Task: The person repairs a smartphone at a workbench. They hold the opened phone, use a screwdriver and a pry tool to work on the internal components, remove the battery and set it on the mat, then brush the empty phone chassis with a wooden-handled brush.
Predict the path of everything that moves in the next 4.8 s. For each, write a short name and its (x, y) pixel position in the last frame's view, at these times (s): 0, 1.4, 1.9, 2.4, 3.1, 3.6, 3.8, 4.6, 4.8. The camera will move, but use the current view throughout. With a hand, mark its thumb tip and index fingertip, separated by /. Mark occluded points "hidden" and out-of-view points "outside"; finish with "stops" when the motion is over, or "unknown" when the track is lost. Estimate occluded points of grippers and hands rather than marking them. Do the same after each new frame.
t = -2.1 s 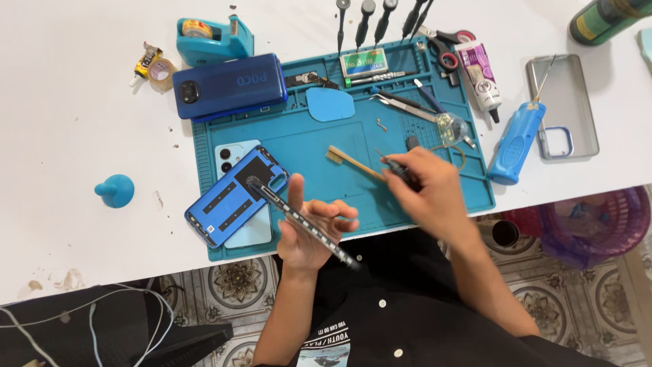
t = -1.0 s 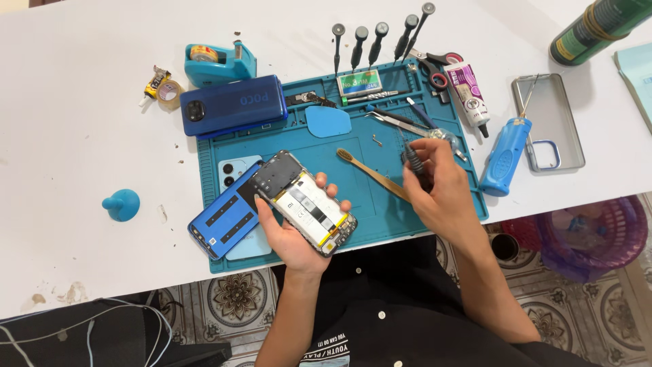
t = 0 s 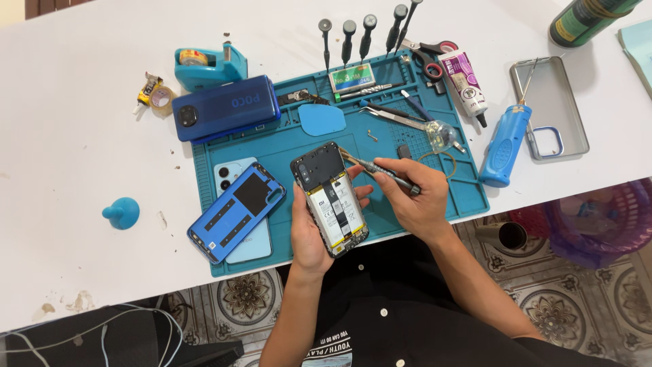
gray precision screwdriver: (385, 174) (388, 167) (389, 166) (383, 169) (390, 160) (385, 153) (385, 153) (382, 157) (390, 161)
left hand: (293, 185)/(341, 162) (300, 189)/(345, 168) (293, 208)/(350, 172) (295, 204)/(352, 175) (296, 203)/(354, 181) (295, 200)/(358, 179) (295, 199)/(353, 179) stops
right hand: (378, 176)/(380, 161) (378, 163)/(377, 149) (375, 154)/(385, 156) (368, 171)/(356, 160) (372, 164)/(377, 133) (374, 172)/(397, 113) (369, 173)/(393, 115) (369, 167)/(372, 149) (383, 170)/(390, 151)

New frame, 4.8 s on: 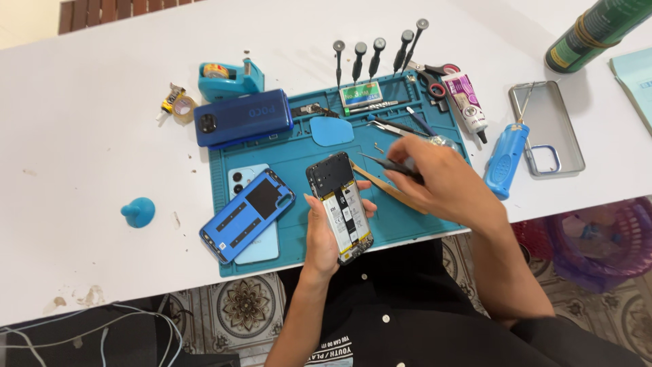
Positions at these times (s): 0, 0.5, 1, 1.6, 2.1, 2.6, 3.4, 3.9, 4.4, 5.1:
gray precision screwdriver: (395, 167) (408, 163) (407, 161) (415, 166) (387, 172) (397, 169) (389, 176) (374, 192) (391, 186) (347, 208)
left hand: (305, 196)/(358, 182) (305, 197)/(357, 179) (306, 198)/(356, 179) (304, 199)/(354, 178) (305, 199)/(361, 178) (304, 200)/(362, 178) (289, 196)/(352, 184) (291, 195)/(354, 189) stops
right hand: (389, 175)/(395, 158) (412, 168)/(402, 145) (416, 167)/(406, 141) (416, 171)/(423, 149) (385, 178)/(382, 161) (393, 176)/(394, 159) (384, 178)/(387, 164) (372, 197)/(368, 182) (386, 190)/(386, 176) (348, 218)/(347, 201)

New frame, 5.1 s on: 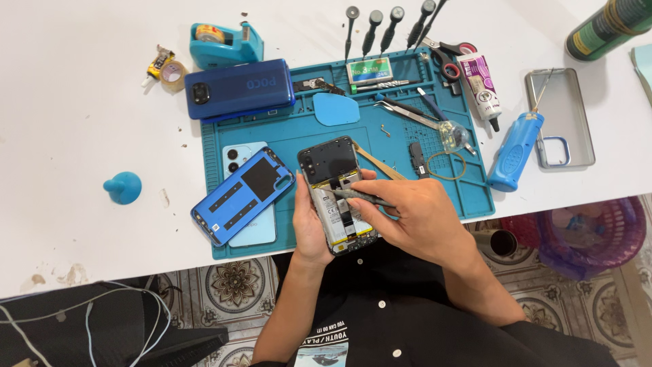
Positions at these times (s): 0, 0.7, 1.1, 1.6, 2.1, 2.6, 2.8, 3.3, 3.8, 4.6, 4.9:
gray precision screwdriver: (357, 196) (356, 200) (354, 194) (356, 190) (354, 191) (349, 195) (342, 196) (351, 193) (375, 197) (361, 196) (359, 197)
left hand: (295, 173)/(355, 163) (301, 182)/(345, 168) (303, 180)/(344, 166) (298, 180)/(351, 169) (297, 179)/(351, 169) (296, 178)/(342, 168) (293, 178)/(339, 167) (294, 180)/(348, 169) stops
right hand: (357, 206)/(357, 188) (341, 203)/(370, 207) (345, 203)/(352, 169) (349, 201)/(367, 152) (347, 205)/(363, 151) (344, 227)/(346, 163) (352, 212)/(331, 175) (348, 205)/(355, 184) (378, 209)/(375, 187) (357, 206)/(359, 185) (355, 209)/(356, 187)

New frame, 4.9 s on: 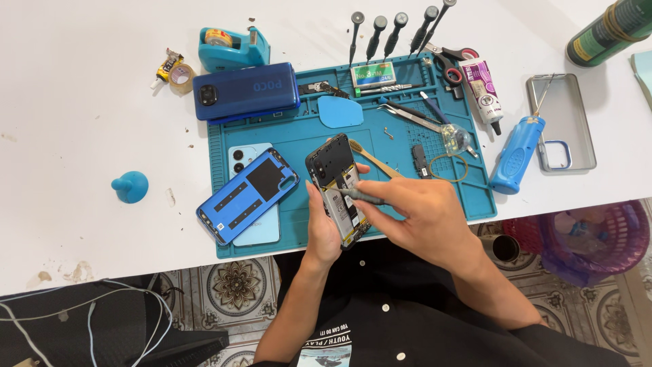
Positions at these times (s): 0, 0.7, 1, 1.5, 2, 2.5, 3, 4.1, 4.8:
gray precision screwdriver: (363, 195) (364, 196) (364, 193) (415, 196) (417, 180) (419, 165) (421, 151) (423, 163) (417, 160)
right hand: (358, 207)/(360, 185) (357, 223)/(379, 160) (360, 204)/(368, 163) (408, 201)/(417, 194) (412, 219)/(383, 188) (399, 206)/(383, 181) (421, 156)/(411, 137) (414, 167)/(411, 153) (419, 156)/(411, 148)

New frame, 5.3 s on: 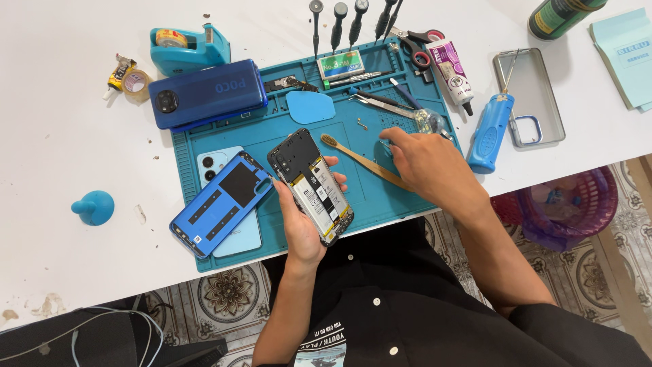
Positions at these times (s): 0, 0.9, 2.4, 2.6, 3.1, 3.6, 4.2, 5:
gray precision screwdriver: (390, 149) (389, 150) (396, 138) (357, 144) (316, 154) (317, 154) (319, 150) (328, 162)
left hand: (273, 182)/(320, 155) (272, 182)/(321, 155) (270, 181)/(333, 155) (270, 184)/(334, 159) (278, 183)/(323, 163) (279, 184)/(333, 164) (284, 185)/(334, 167) (294, 185)/(331, 172)
right hand: (395, 150)/(387, 136) (399, 152)/(394, 126) (394, 134)/(400, 111) (360, 148)/(410, 100) (320, 162)/(350, 144) (312, 160)/(344, 139) (298, 147)/(331, 138) (317, 164)/(327, 152)

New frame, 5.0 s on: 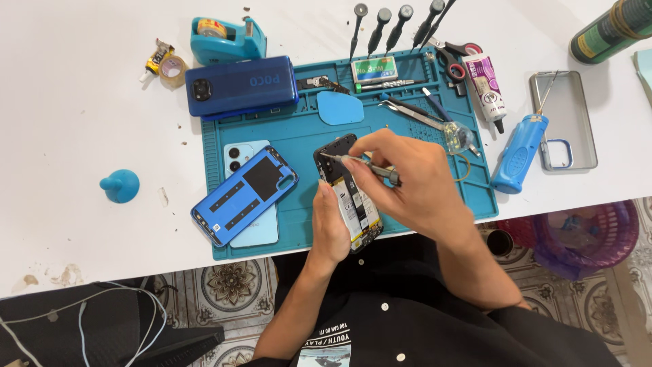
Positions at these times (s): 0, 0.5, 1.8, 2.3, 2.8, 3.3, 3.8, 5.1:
gray precision screwdriver: (362, 166) (361, 155) (359, 164) (412, 164) (440, 163) hidden hidden (439, 165)
left hand: (321, 185)/(357, 175) (322, 185)/(370, 175) (322, 187)/(369, 180) (319, 188)/(369, 164) (320, 185)/(365, 163) (320, 186)/(362, 160) (321, 186)/(360, 160) (326, 184)/(366, 160)
right hand: (351, 167)/(363, 156) (350, 182)/(362, 124) (359, 178)/(367, 151) (415, 173)/(419, 155) (441, 171)/(435, 146) (427, 181)/(413, 154) (426, 171)/(414, 135) (428, 178)/(442, 168)

